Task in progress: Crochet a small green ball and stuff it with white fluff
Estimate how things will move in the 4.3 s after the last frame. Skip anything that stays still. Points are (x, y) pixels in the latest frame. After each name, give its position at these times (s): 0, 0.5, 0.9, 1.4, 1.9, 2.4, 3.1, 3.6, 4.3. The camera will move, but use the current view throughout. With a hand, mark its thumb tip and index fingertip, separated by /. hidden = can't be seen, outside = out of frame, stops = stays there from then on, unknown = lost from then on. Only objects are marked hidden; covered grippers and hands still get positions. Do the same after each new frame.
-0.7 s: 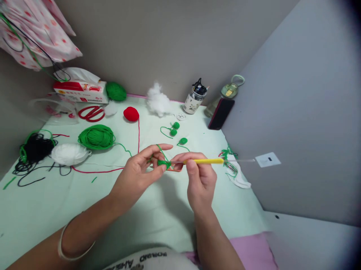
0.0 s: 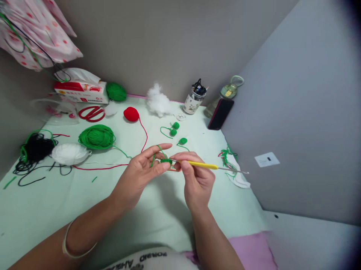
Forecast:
yellow-handled crochet hook: (203, 166) (198, 164) (205, 158) (208, 163) (192, 189) (200, 169) (205, 160) (203, 155) (204, 154)
right hand: (180, 160)/(171, 159) (184, 158)/(175, 158) (190, 157)/(180, 159) (188, 160)/(179, 159) (175, 170)/(165, 167) (181, 161)/(172, 160) (186, 156)/(179, 156) (192, 153)/(182, 159) (192, 154)/(182, 160)

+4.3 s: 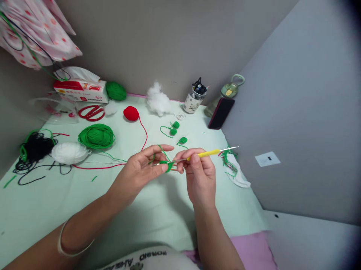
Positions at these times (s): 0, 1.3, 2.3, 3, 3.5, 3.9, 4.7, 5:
yellow-handled crochet hook: (205, 154) (209, 160) (189, 189) (210, 167) (204, 153) (180, 192) (211, 166) (205, 159)
left hand: (170, 163)/(172, 149) (169, 157)/(173, 148) (170, 159)/(173, 146) (169, 155)/(174, 149) (169, 159)/(172, 147) (171, 160)/(170, 143) (168, 155)/(173, 149) (170, 160)/(174, 148)
right hand: (193, 153)/(183, 159) (189, 158)/(180, 157) (177, 167)/(168, 163) (185, 161)/(177, 157) (192, 152)/(182, 156) (174, 169)/(164, 162) (188, 159)/(178, 157) (186, 155)/(178, 155)

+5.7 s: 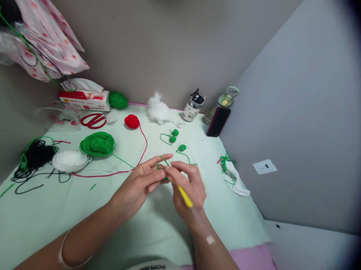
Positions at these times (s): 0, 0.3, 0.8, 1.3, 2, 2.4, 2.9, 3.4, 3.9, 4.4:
yellow-handled crochet hook: (186, 197) (199, 172) (206, 167) (203, 162) (208, 170) (179, 199) (202, 165) (205, 163) (210, 173) (202, 191)
right hand: (176, 175)/(167, 171) (183, 166)/(175, 166) (188, 165)/(180, 165) (193, 161)/(182, 166) (191, 167)/(181, 167) (173, 175)/(163, 170) (185, 163)/(177, 163) (191, 163)/(181, 167) (192, 168)/(182, 168) (180, 180)/(170, 177)

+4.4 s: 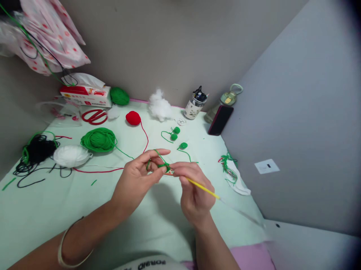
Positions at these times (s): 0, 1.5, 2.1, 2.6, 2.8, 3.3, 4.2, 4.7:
yellow-handled crochet hook: (204, 188) (202, 159) (182, 199) (191, 190) (206, 168) (201, 171) (202, 161) (180, 199)
small green crochet piece with stitch marker: (164, 167) (167, 172) (164, 169) (168, 177) (164, 167) (169, 172) (170, 170) (166, 173)
left hand: (168, 165)/(169, 152) (172, 169)/(176, 155) (170, 163)/(170, 150) (171, 163)/(173, 152) (168, 159)/(171, 149) (172, 165)/(171, 147) (170, 165)/(172, 151) (172, 166)/(170, 148)
right hand: (182, 177)/(172, 174) (192, 160)/(183, 165) (174, 173)/(164, 169) (178, 170)/(170, 166) (190, 163)/(181, 163) (182, 166)/(175, 164) (190, 159)/(182, 161) (175, 174)/(167, 168)

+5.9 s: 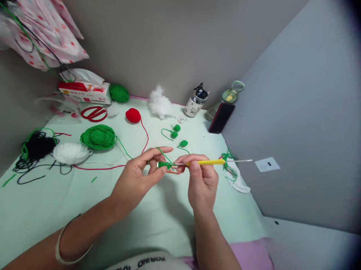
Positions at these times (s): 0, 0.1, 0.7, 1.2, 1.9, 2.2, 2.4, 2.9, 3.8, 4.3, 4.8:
yellow-handled crochet hook: (208, 162) (209, 167) (210, 193) (205, 181) (196, 200) (194, 220) (194, 211) (210, 172) (196, 161) (202, 155) (197, 185)
small green crochet piece with stitch marker: (165, 165) (164, 165) (166, 164) (162, 160) (159, 160) (162, 163) (164, 166) (161, 163) (163, 162) (166, 165) (163, 163)
left hand: (168, 165)/(171, 150) (167, 165)/(171, 150) (168, 166)/(170, 150) (166, 161)/(173, 151) (158, 160)/(169, 153) (163, 164)/(166, 152) (169, 165)/(167, 146) (166, 158)/(168, 144) (168, 158)/(172, 146) (164, 158)/(170, 149) (166, 161)/(168, 149)
right hand: (193, 160)/(183, 162) (190, 163)/(180, 164) (186, 176)/(178, 172) (183, 170)/(174, 168) (177, 178)/(166, 174) (173, 183)/(163, 179) (174, 179)/(165, 174) (189, 166)/(181, 163) (181, 157)/(173, 157) (189, 155)/(180, 157) (175, 169)/(167, 163)

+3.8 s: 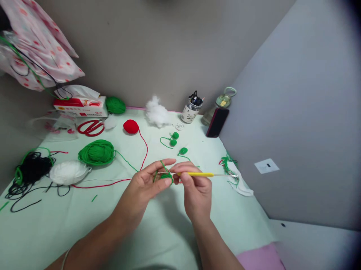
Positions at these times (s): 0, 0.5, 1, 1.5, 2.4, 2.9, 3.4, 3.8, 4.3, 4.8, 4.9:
yellow-handled crochet hook: (200, 174) (204, 167) (203, 200) (202, 179) (200, 173) (199, 170) (205, 170) (203, 176) (200, 167) (206, 175) (206, 174)
right hand: (184, 171)/(176, 171) (192, 168)/(183, 171) (179, 184)/(171, 180) (186, 172)/(177, 173) (185, 170)/(177, 170) (186, 168)/(179, 170) (193, 168)/(184, 170) (185, 171)/(177, 171) (191, 164)/(184, 167) (192, 171)/(182, 173) (192, 171)/(182, 173)

